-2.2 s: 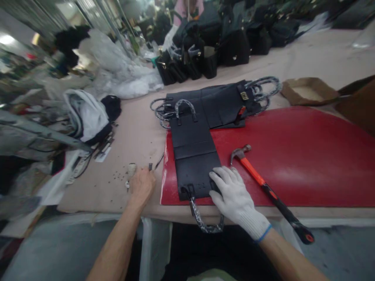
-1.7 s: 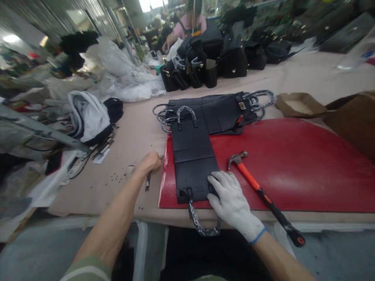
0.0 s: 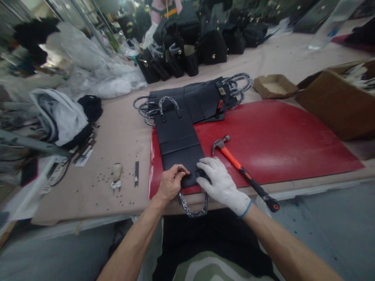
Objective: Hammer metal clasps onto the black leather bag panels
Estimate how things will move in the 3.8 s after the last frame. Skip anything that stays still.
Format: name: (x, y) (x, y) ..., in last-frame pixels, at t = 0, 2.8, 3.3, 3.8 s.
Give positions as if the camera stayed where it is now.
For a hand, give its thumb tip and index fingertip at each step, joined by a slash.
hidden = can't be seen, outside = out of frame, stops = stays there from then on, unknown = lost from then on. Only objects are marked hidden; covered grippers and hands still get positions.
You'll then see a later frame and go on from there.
thin metal pick tool: (182, 169) hidden hidden (132, 164)

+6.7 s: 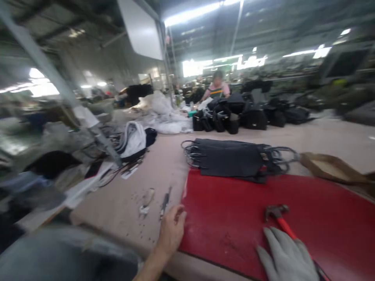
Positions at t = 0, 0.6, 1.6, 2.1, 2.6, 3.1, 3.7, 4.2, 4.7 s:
black leather bag panel with gold clasp: (229, 158) (238, 159) (215, 183) (199, 200) (228, 192) (221, 196) stops
tape-wrapped metal punch: (147, 201) (147, 201) (147, 201) (147, 201) (147, 201) (147, 201) (147, 201) (152, 194) hidden
left hand: (183, 210)/(186, 206) (200, 171)/(201, 168) unknown
right hand: (265, 243)/(266, 231) (272, 252)/(271, 235) (272, 254)/(268, 232) (258, 278)/(251, 254) (238, 277)/(234, 271) outside/(231, 275) (233, 242)/(231, 226) (232, 241)/(231, 225) (232, 245)/(231, 227)

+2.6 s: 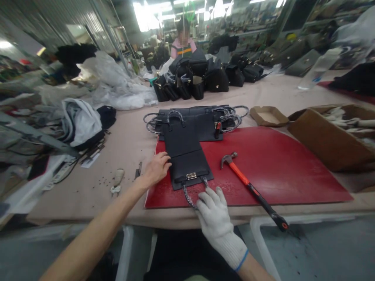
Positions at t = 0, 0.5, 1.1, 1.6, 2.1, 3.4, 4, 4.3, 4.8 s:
black leather bag panel with gold clasp: (185, 152) (177, 158) (178, 159) (180, 156) stops
tape-wrapped metal punch: (118, 180) (118, 180) (118, 180) (120, 174) hidden (158, 191) (160, 191) (167, 192) (156, 191)
left hand: (169, 162)/(171, 160) (177, 188)/(174, 175) (179, 191)/(175, 177) (121, 177)/(117, 177) unknown
right hand: (197, 209)/(194, 206) (194, 215)/(189, 209) (194, 188)/(193, 178) stops

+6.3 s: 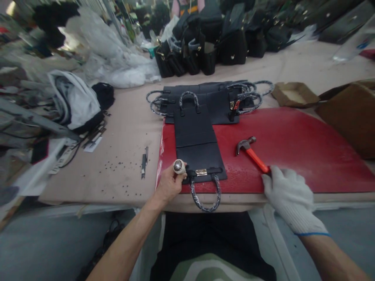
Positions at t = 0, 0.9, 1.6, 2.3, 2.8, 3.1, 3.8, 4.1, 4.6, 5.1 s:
orange and black claw hammer: (267, 169) (255, 183) (224, 173) (227, 173) (261, 167) (266, 173) stops
tape-wrapped metal punch: (179, 167) (176, 169) (181, 167) (184, 167) (180, 169) (183, 182) (192, 165) (195, 166) (200, 171) (201, 173)
left hand: (184, 173)/(187, 167) (182, 174)/(184, 167) (184, 174)/(187, 166) (185, 173)/(188, 171) (184, 174)/(187, 166) (184, 179)/(187, 172) (201, 169)/(200, 165) (205, 169)/(204, 165) (212, 172)/(208, 169) (213, 174)/(209, 170)
right hand: (264, 174)/(271, 171) (250, 189)/(244, 181) (224, 174)/(225, 179) (227, 176)/(228, 182) (261, 170)/(262, 166) (221, 174)/(219, 163) (221, 180)/(219, 162) stops

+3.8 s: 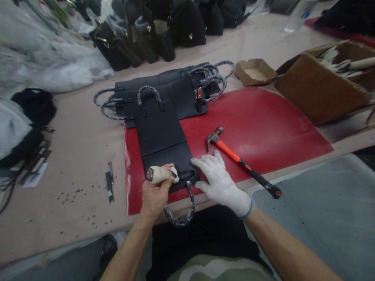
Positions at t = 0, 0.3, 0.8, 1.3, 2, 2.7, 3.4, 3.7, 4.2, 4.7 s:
tape-wrapped metal punch: (161, 174) (165, 174) (170, 179) (172, 181) (171, 180) (168, 178) (170, 175) (172, 174) (174, 174) (180, 169)
left hand: (173, 175)/(172, 170) (177, 175)/(175, 169) (184, 177)/(180, 173) (185, 178)/(181, 174) (185, 178)/(181, 174) (180, 177)/(178, 172) (182, 176)/(180, 171) (183, 176)/(182, 170) (184, 176)/(184, 167) (187, 174)/(188, 165)
right hand: (198, 180)/(192, 162) (198, 178)/(191, 162) (198, 179)/(191, 161) (198, 179)/(192, 161) (198, 179)/(192, 162) (198, 179)/(192, 162) (198, 179)/(192, 163) (198, 179)/(192, 163) (205, 177)/(198, 164) (241, 165)/(240, 154)

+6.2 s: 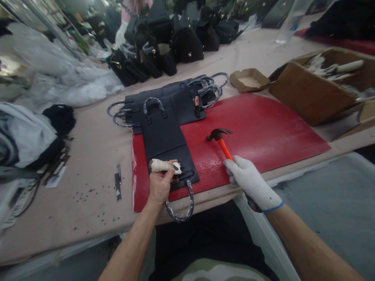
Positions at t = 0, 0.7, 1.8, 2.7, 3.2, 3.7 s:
orange and black claw hammer: (231, 162) (235, 161) (236, 163) (238, 167) (256, 158) (290, 154)
tape-wrapped metal punch: (163, 166) (171, 169) (173, 167) (182, 165) (186, 164) (186, 164)
left hand: (175, 167)/(173, 164) (182, 173)/(180, 168) (183, 171)/(182, 167) (187, 172)/(189, 167) (189, 172)/(191, 170) (188, 173)/(189, 173)
right hand: (226, 161)/(230, 169) (228, 159)/(233, 166) (227, 160)/(233, 167) (232, 163)/(231, 169) (242, 168)/(247, 175) (241, 168)/(242, 171)

